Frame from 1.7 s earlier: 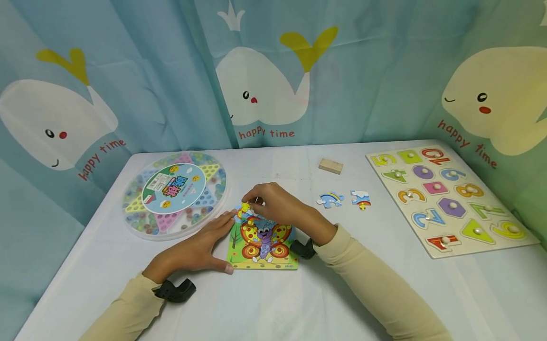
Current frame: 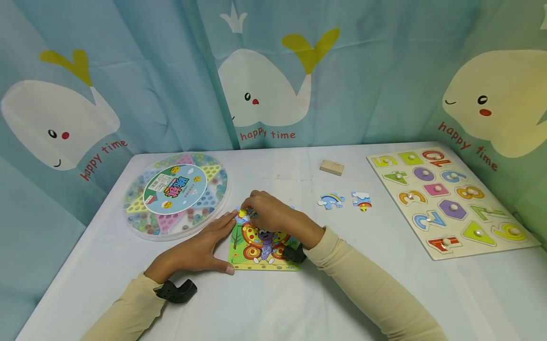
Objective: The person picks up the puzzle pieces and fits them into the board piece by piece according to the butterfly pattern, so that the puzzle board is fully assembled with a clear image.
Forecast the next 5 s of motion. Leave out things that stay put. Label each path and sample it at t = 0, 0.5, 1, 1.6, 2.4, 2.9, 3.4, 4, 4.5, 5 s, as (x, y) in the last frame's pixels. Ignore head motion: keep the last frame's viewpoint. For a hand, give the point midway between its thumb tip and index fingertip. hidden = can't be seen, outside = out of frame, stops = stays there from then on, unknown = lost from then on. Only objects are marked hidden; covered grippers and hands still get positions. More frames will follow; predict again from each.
right hand: (256, 216) (255, 217) (256, 217) (255, 218) (266, 208) (278, 204) (300, 200) (326, 193) (340, 192) (340, 196)

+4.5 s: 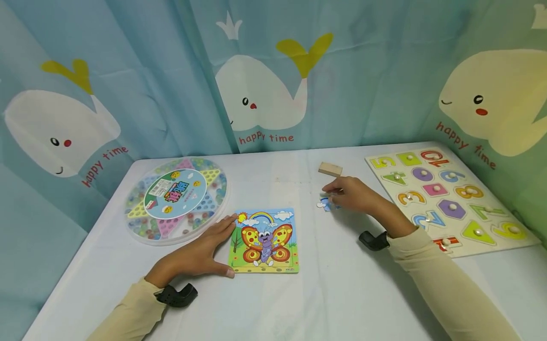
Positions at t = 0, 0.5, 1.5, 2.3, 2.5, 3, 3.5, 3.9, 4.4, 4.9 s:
rainbow puzzle piece: (327, 203) (328, 202) (329, 202) (331, 203) (330, 202) (321, 200) (313, 197) (306, 197) (297, 201) (284, 205)
right hand: (338, 194) (339, 198) (342, 201) (346, 198) (345, 196) (336, 195) (329, 192) (320, 193) (312, 195) (299, 200)

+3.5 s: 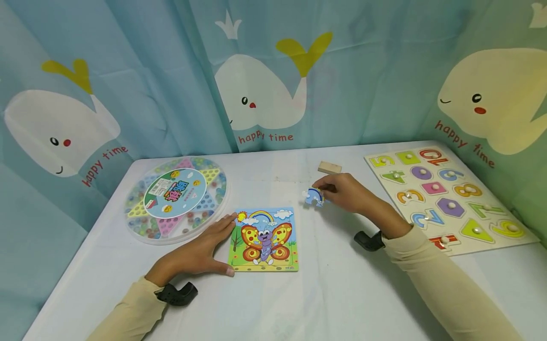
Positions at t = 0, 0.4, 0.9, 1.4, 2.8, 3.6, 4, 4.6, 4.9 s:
rainbow puzzle piece: (313, 196) (305, 196) (296, 200) (284, 204) (262, 218) stops
right hand: (328, 191) (319, 192) (311, 194) (299, 199) (273, 213) stops

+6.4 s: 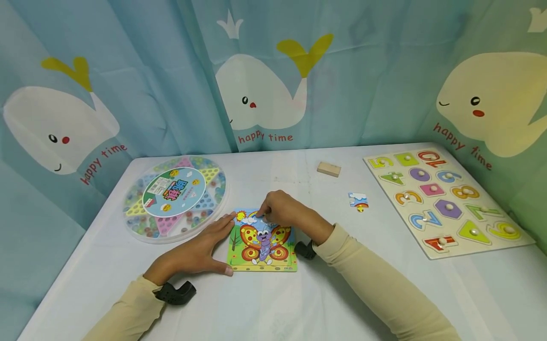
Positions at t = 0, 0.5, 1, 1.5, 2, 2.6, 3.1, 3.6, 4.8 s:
right hand: (271, 219) (270, 219) (269, 219) (273, 216) (285, 207) (309, 200) (329, 194) (349, 194) (365, 198)

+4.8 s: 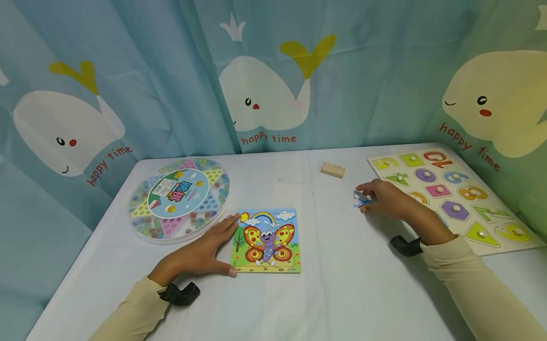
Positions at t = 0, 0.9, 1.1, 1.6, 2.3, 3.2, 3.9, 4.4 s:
cloud and wing puzzle piece: (363, 200) (362, 203) (357, 201) (339, 202) (320, 203) (290, 211) (284, 216) (283, 219)
right hand: (370, 200) (371, 196) (366, 194) (350, 195) (331, 195) (300, 204) (293, 210) (292, 216)

